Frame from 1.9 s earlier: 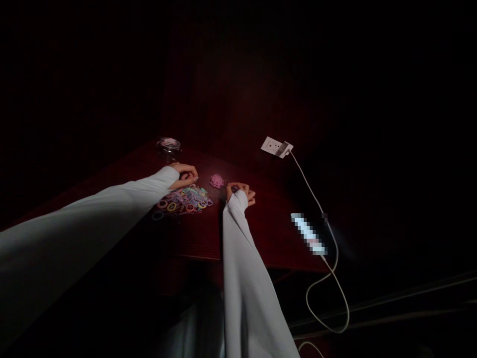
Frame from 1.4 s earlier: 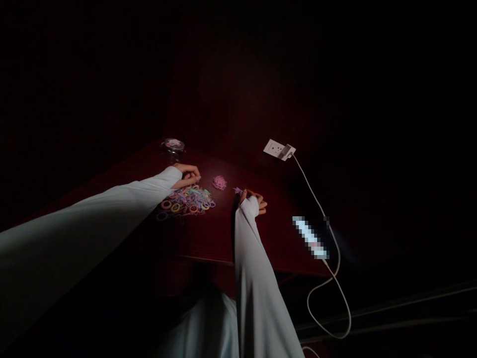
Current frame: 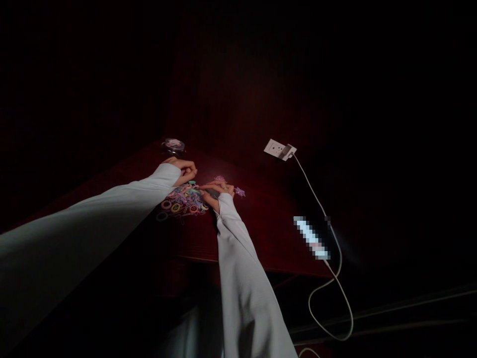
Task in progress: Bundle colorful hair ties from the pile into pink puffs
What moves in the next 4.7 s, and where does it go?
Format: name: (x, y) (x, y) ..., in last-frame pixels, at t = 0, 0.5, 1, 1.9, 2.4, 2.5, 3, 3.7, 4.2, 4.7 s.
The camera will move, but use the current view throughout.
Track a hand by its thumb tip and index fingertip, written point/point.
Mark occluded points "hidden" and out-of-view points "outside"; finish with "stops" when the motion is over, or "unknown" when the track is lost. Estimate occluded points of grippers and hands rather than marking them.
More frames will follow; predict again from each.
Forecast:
small purple hair tie: hidden (202, 194) (207, 187) stops
left hand: (196, 171)/(192, 177) (198, 174)/(192, 179) (203, 187)/(200, 186) stops

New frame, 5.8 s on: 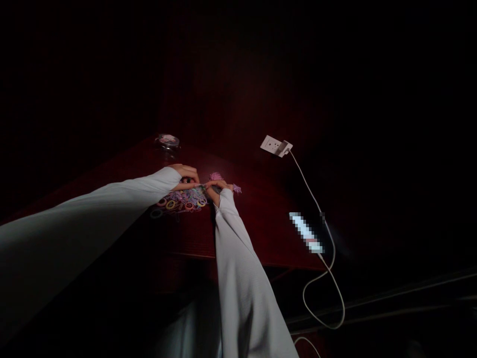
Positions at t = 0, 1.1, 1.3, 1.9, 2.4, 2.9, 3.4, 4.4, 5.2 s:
small purple hair tie: (203, 185) (238, 187) hidden hidden hidden hidden hidden hidden hidden
left hand: (197, 183)/(196, 187) (197, 179)/(194, 183) (196, 177)/(193, 181) (196, 178)/(193, 182) (196, 179)/(193, 183) (197, 180)/(194, 184) (197, 181)/(194, 185) (197, 195)/(195, 192) (200, 187)/(193, 189)
right hand: (204, 188)/(203, 187) (238, 185)/(237, 180) (210, 185)/(208, 179) (207, 183)/(204, 183) (202, 188)/(201, 188) (204, 183)/(204, 188) (201, 187)/(202, 191) (209, 176)/(203, 186) (201, 181)/(200, 187)

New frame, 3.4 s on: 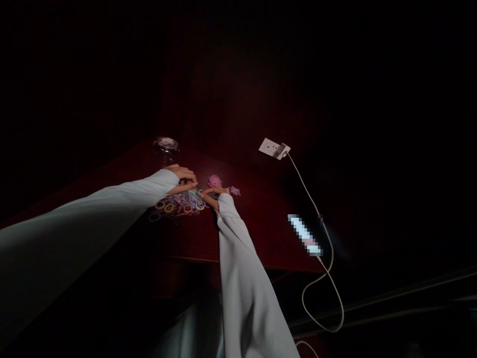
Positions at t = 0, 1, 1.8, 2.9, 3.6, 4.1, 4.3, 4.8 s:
small purple hair tie: hidden hidden (201, 190) (202, 188) (232, 184) (235, 190) hidden hidden
left hand: (196, 184)/(192, 188) (196, 198)/(194, 195) (199, 190)/(192, 192) (200, 189)/(197, 192) (196, 184)/(194, 187) (198, 187)/(194, 190) (198, 185)/(194, 189) (194, 177)/(193, 180)
right hand: (199, 190)/(200, 194) (209, 179)/(202, 189) (200, 183)/(199, 190) (199, 184)/(195, 193) (230, 181)/(227, 185) (242, 186)/(240, 190) (246, 185)/(242, 185) (193, 200)/(193, 192)

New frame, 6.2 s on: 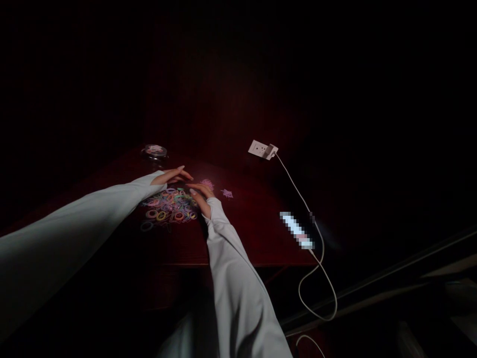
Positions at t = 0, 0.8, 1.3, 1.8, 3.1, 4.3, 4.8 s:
left hand: (187, 164)/(192, 181) (188, 179)/(194, 187) (188, 183)/(189, 185) (182, 202)/(186, 196) (186, 190)/(187, 190) (188, 179)/(191, 191) (194, 194)/(189, 194)
right hand: (189, 190)/(185, 185) (180, 190)/(179, 187) (194, 196)/(195, 192) (183, 204)/(188, 201) (195, 194)/(192, 192) (192, 199)/(193, 197) unknown

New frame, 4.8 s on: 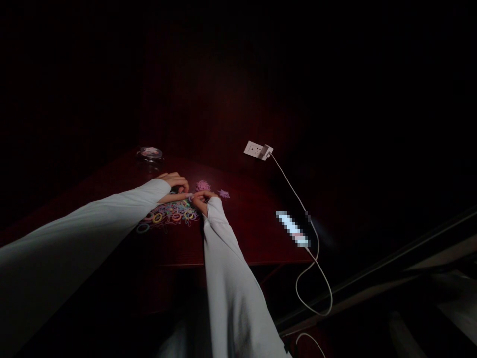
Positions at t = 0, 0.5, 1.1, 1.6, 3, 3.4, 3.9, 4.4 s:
left hand: (190, 195)/(185, 195) (186, 195)/(185, 197) (181, 190)/(179, 189) (183, 193)/(185, 196) (176, 190)/(176, 191) (177, 189)/(178, 190) (179, 206)/(179, 201) (176, 195)/(178, 193)

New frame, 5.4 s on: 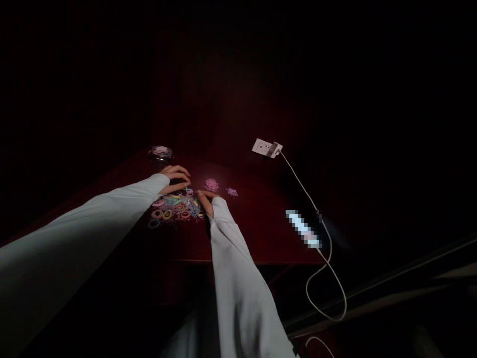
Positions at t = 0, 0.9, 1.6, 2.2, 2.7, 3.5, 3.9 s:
left hand: (189, 184)/(189, 185) (192, 177)/(199, 184) (190, 188)/(189, 191) (189, 203)/(185, 199) (186, 196)/(185, 199) (190, 205)/(190, 200) (191, 203)/(189, 202)
right hand: (197, 190)/(195, 192) (199, 185)/(193, 187) (191, 202)/(190, 194) (198, 195)/(198, 195) (199, 190)/(197, 195) (198, 194)/(197, 199) (197, 195)/(197, 200)

